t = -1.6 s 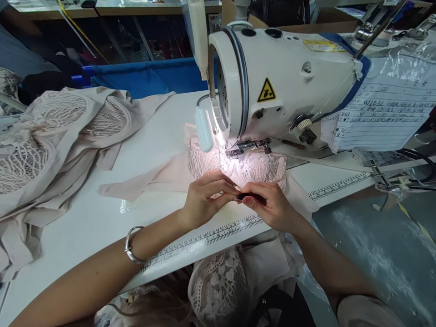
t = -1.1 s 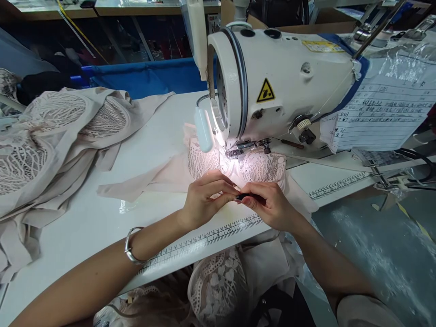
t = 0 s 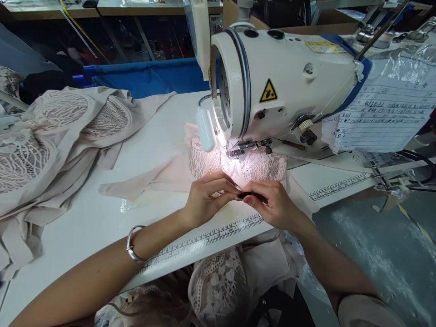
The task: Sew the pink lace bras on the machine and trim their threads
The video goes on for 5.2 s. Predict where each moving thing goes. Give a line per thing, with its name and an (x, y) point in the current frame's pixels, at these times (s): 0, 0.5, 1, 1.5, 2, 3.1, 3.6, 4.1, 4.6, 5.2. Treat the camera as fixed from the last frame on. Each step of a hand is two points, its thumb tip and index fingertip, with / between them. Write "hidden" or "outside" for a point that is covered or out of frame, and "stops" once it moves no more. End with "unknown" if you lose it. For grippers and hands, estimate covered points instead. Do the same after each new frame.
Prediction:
black thread snips: (251, 195) (251, 195) (250, 196) (250, 197) (250, 196) (265, 184) (258, 155) (251, 171) (249, 173) (248, 162)
left hand: (245, 193)/(241, 197) (246, 193)/(241, 196) (245, 193)/(241, 197) (246, 196)/(242, 198) (245, 193)/(242, 197) (232, 176)/(234, 184) (226, 176)/(227, 182) (222, 174)/(228, 171) (218, 166)/(225, 169) (235, 184)/(230, 172)
right hand: (241, 197)/(239, 199) (243, 197)/(240, 200) (242, 198)/(240, 201) (242, 200)/(241, 202) (241, 197)/(240, 202) (252, 188)/(254, 186) (249, 153)/(250, 149) (255, 162)/(234, 163) (255, 169)/(232, 165) (246, 163)/(247, 164)

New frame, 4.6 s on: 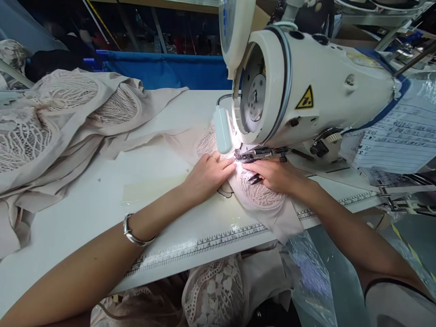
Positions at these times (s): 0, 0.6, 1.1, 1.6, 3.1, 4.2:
pink lace bra: (236, 169) (238, 169) (238, 169) (235, 168) (227, 166) (223, 160)
black thread snips: (255, 179) (256, 167) (254, 180) (252, 180) (256, 184) (257, 185)
left hand: (226, 168)/(232, 172) (242, 189)/(237, 175) (235, 183)/(239, 169) (223, 169)/(235, 163) (236, 177)/(236, 175) (233, 173)/(235, 172)
right hand: (262, 175)/(239, 169) (254, 168)/(255, 169) (263, 172)/(242, 167) (257, 173)/(243, 171) (256, 171)/(241, 176) (248, 174)/(244, 179)

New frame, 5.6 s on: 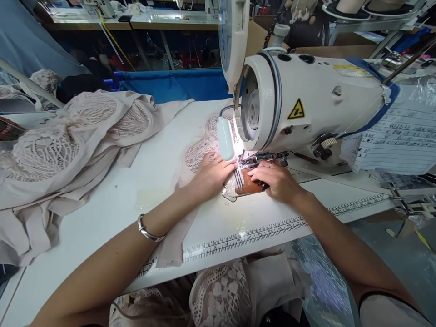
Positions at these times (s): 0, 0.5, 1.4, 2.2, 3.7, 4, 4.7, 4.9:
pink lace bra: (208, 153) (206, 142) stops
pink lace bra: (68, 129) (35, 145) (173, 280) (221, 266) (206, 276) (206, 284) (211, 275) (209, 273)
black thread snips: (263, 185) (277, 201) hidden (246, 219) (217, 255) (225, 260) (222, 259) (219, 254)
left hand: (223, 171)/(237, 170) (86, 136)/(77, 144) (149, 212)/(168, 194) (226, 242)/(217, 257) (187, 191)/(194, 215) (186, 199)/(194, 218) (190, 201)/(188, 236) (187, 201)/(186, 236)
right hand: (264, 175)/(254, 185) (280, 194)/(263, 201) (249, 289)/(257, 324) (226, 222)/(239, 228) (216, 256)/(225, 267) (215, 260)/(236, 273) (217, 257)/(225, 272) (215, 254)/(224, 270)

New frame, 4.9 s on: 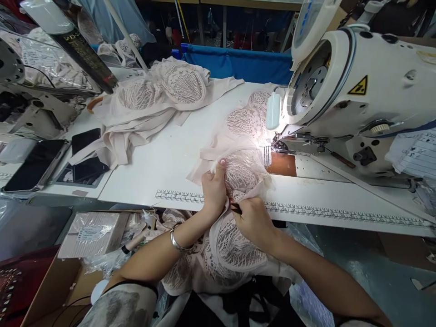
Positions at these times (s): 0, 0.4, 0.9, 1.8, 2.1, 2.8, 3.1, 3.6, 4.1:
pink lace bra: (235, 205) (252, 197) (257, 185) (272, 190) (274, 188) (275, 189) (280, 189) (272, 184) (272, 183)
black thread snips: (236, 208) (263, 194) (271, 193) (284, 157) (286, 158) (283, 156) (285, 156) stops
left hand: (226, 156)/(218, 181) (232, 151)/(230, 161) (241, 161)/(248, 155) (273, 177)/(276, 172) (272, 174)/(276, 171) (271, 174)/(272, 157) (266, 163)/(267, 164) (269, 153)/(265, 154) (271, 151)/(267, 154)
right hand: (233, 207)/(237, 220) (251, 193)/(266, 207) (270, 194)/(270, 200) (276, 160)/(279, 160) (276, 155)/(277, 161) (276, 154)/(277, 158) (275, 155)/(276, 156) (275, 152)/(275, 157) (274, 151)/(278, 157)

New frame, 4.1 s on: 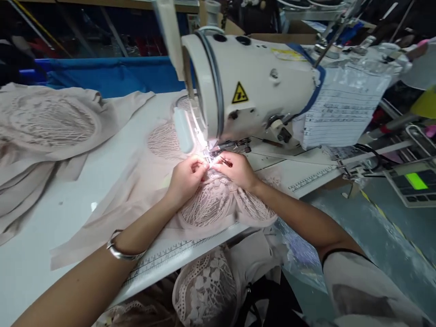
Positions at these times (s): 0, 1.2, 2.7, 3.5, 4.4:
left hand: (210, 165)/(207, 170) (218, 169)/(211, 171) (210, 168)/(209, 170) stops

